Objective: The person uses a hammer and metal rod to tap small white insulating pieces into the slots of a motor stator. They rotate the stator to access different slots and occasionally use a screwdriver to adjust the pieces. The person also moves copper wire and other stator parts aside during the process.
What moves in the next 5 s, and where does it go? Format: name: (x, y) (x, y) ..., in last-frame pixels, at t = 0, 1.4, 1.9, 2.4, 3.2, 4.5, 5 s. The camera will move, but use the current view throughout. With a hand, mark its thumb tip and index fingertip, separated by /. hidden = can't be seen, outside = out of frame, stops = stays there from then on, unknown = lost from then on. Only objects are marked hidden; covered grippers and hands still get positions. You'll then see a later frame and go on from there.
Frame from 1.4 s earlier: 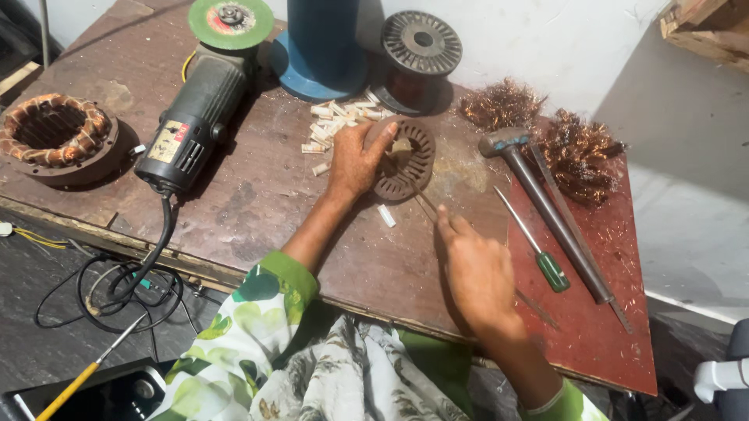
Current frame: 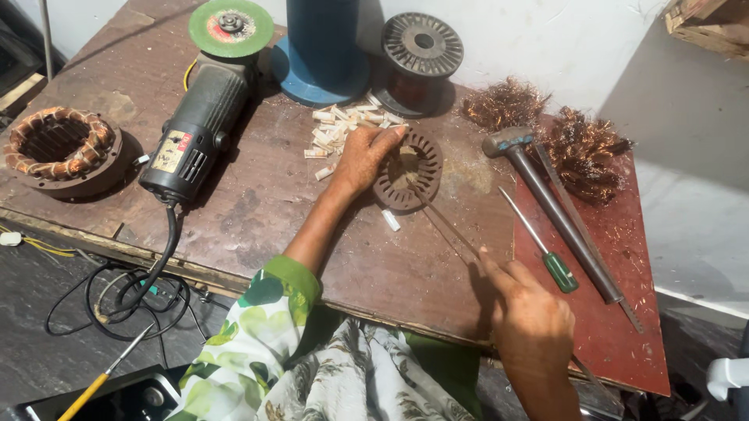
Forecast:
bare rusty slotted stator ring: (407, 168) (406, 174) (405, 176) (408, 174) (434, 171) (445, 190) (435, 174)
long flat hacksaw blade: (497, 274) (482, 267) (492, 274) (479, 270) (502, 290) (473, 283) (512, 312)
left hand: (401, 130)/(397, 158) (402, 137)/(394, 161) (399, 139)/(392, 163) (407, 139)/(376, 117) (435, 161)/(435, 128) (457, 179)/(441, 128) (440, 148)/(425, 129)
right hand: (496, 291)/(487, 256) (461, 254)/(456, 242) (468, 276)/(464, 266) (477, 276)/(464, 238) (495, 282)/(479, 243) (466, 272)/(453, 239) (517, 329)/(513, 287)

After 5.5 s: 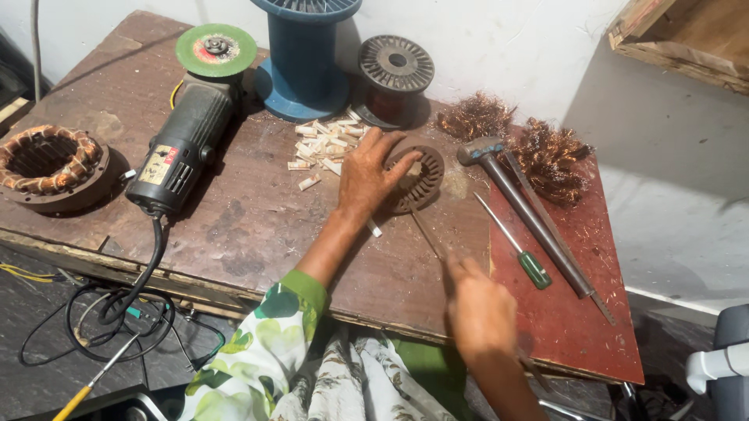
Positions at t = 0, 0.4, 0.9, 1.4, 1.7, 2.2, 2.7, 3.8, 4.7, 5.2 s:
bare rusty slotted stator ring: (411, 179) (417, 182) (419, 178) (420, 183) (419, 184) (429, 183) (428, 179) (463, 209) (429, 156) (442, 157)
long flat hacksaw blade: (469, 288) (462, 303) (470, 291) (472, 306) (472, 288) (475, 308) (473, 275) (482, 304) (468, 246) (480, 274)
left hand: (420, 157)/(406, 134) (429, 160)/(415, 138) (432, 169)/(422, 132) (426, 172)/(436, 143) (440, 162)/(424, 108) (431, 172)/(435, 137) (440, 173)/(418, 142) (456, 209)/(467, 170) (411, 170)/(414, 125) (441, 157)/(434, 120)
right hand: (458, 294)/(451, 250) (464, 324)/(450, 271) (461, 281)/(451, 256) (484, 314)/(467, 276) (464, 281)/(449, 238) (479, 321)/(469, 285) (461, 257)/(446, 224) (463, 294)/(456, 255) (462, 236)/(452, 196) (485, 284)/(477, 253)

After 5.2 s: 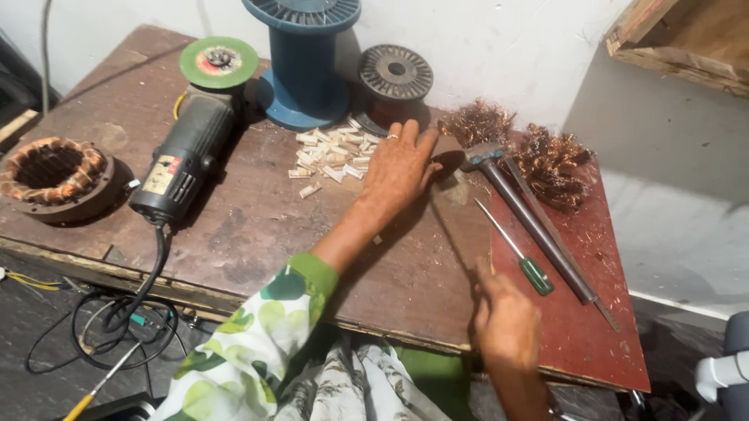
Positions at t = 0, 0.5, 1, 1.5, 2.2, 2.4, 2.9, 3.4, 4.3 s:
bare rusty slotted stator ring: (440, 164) (449, 165) (458, 166) (460, 159) (441, 183) (453, 169) (467, 177) (460, 194) (465, 202)
long flat hacksaw blade: (480, 281) (480, 260) (497, 254) (496, 292) (483, 277) (481, 297) (484, 272) (506, 304) (495, 328)
left hand: (439, 164)/(432, 128) (438, 179)/(454, 133) (443, 181)/(434, 141) (456, 167)/(472, 133) (445, 198)/(439, 148) (449, 181)/(462, 136) (453, 193)/(448, 155) (462, 192)/(458, 154) (469, 191)/(455, 167)
right hand: (485, 290)/(476, 260) (471, 251)/(466, 222) (488, 246)/(478, 213) (493, 306)/(485, 272) (469, 265)/(459, 232) (480, 301)/(471, 269) (473, 263)/(464, 231) (492, 296)/(491, 273) (478, 314)/(470, 286)

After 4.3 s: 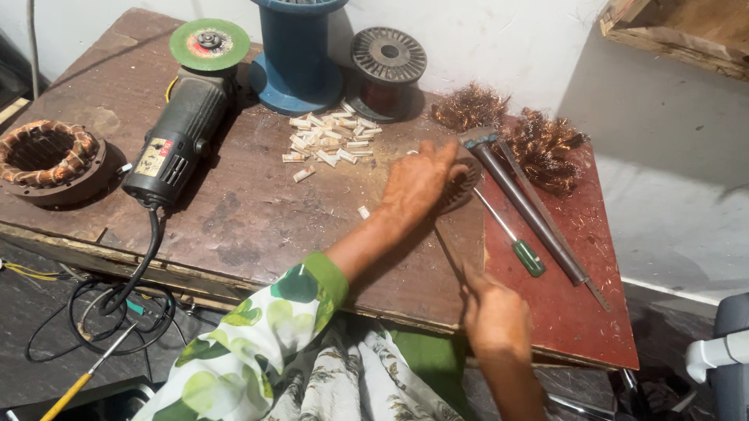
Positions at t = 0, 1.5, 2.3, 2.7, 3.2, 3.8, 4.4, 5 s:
bare rusty slotted stator ring: (456, 182) (456, 173) (454, 164) (464, 162) (475, 170) (472, 179) (464, 171) (459, 176)
long flat hacksaw blade: (486, 304) (475, 274) (477, 236) (495, 258) (490, 253) (530, 270) (490, 256) (500, 249)
left hand: (461, 171)/(447, 148) (444, 180)/(443, 143) (450, 168)/(438, 136) (469, 166)/(457, 125) (449, 167)/(472, 134) (450, 191)/(458, 148) (444, 172)/(465, 130) (450, 186)/(428, 154)
right hand: (469, 291)/(461, 264) (461, 246)/(454, 229) (465, 217)/(456, 196) (478, 233)/(472, 220) (484, 237)/(473, 210) (518, 254)/(514, 225) (482, 229)/(476, 221) (482, 216)/(477, 207)

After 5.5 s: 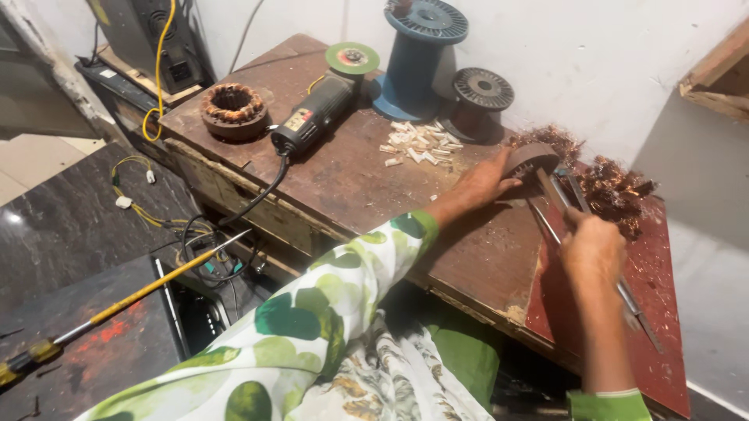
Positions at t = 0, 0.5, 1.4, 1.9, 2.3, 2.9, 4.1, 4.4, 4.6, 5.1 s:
bare rusty slotted stator ring: (530, 163) (525, 163) (530, 163) (530, 160) (532, 159) (528, 162) (488, 172) stops
long flat hacksaw blade: (589, 246) (527, 262) (532, 248) (568, 243) (528, 232) (539, 240) (555, 273) (555, 273) (555, 273) (561, 222)
left hand: (525, 178)/(516, 140) (507, 176)/(497, 152) (512, 172)/(498, 157) (507, 163)/(506, 142) (511, 163)/(508, 148) (506, 165)/(505, 143) (467, 179)/(457, 159) (468, 178)/(460, 155) (463, 181)/(454, 153) (491, 165)/(484, 147)
right hand: (571, 234)/(562, 216) (532, 241)/(529, 239) (521, 228)/(516, 204) (561, 238)/(564, 216) (524, 205)/(527, 187) (537, 217)/(533, 198) (522, 169)/(525, 161) (519, 158)/(519, 132) (513, 229)/(525, 218) (537, 177)/(537, 173)

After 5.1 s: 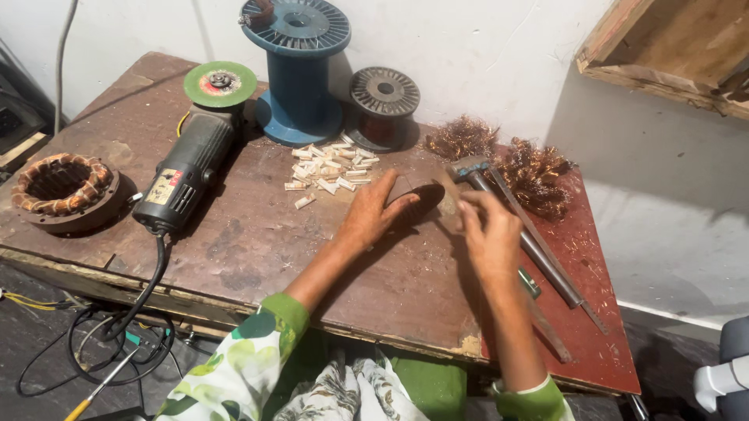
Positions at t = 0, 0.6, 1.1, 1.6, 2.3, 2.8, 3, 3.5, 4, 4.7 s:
bare rusty slotted stator ring: (414, 199) (409, 193) (405, 192) (408, 194) (397, 205) (403, 201) (406, 198) (395, 200) (404, 200) (401, 206)
long flat hacksaw blade: (503, 264) (506, 260) (492, 247) (487, 248) (484, 257) (491, 258) (494, 254) (492, 289) (475, 269) (480, 302)
left hand: (417, 198)/(405, 175) (409, 198)/(395, 177) (419, 203)/(390, 177) (413, 200)/(396, 183) (412, 203)/(393, 196) (415, 199)/(398, 171) (428, 193)/(404, 177) (400, 194)/(381, 195) (423, 203)/(403, 183) (409, 203)/(386, 191)
right hand: (467, 204)/(465, 196) (462, 198)/(467, 196) (445, 190)/(448, 184) (451, 210)/(458, 191) (432, 198)/(439, 217) (449, 200)/(450, 197) (448, 196)/(453, 185) (433, 222)/(438, 223) (438, 210)/(435, 213) (421, 237)/(429, 242)

